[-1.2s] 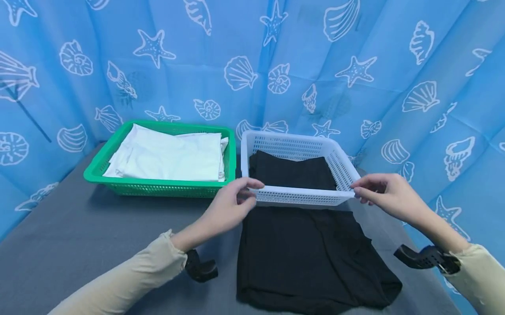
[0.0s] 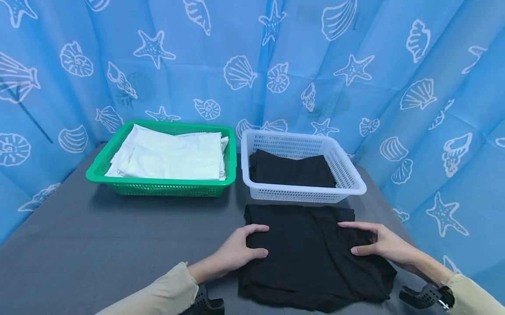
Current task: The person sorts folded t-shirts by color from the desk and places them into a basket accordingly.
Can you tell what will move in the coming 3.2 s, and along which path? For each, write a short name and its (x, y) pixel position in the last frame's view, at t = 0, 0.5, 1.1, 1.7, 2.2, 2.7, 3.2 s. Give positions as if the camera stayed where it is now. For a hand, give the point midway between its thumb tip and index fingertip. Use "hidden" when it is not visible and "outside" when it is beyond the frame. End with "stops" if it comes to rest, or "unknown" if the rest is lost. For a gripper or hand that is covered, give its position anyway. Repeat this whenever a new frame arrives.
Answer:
folded black t-shirt: (309, 256) (310, 256) (309, 256) (310, 256) (310, 255) (316, 246) (317, 177)
left hand: (274, 241) (270, 243) (271, 243) (271, 244) (272, 242) (273, 226) (269, 161)
right hand: (350, 236) (354, 236) (350, 234) (350, 238) (352, 234) (364, 220) (372, 156)

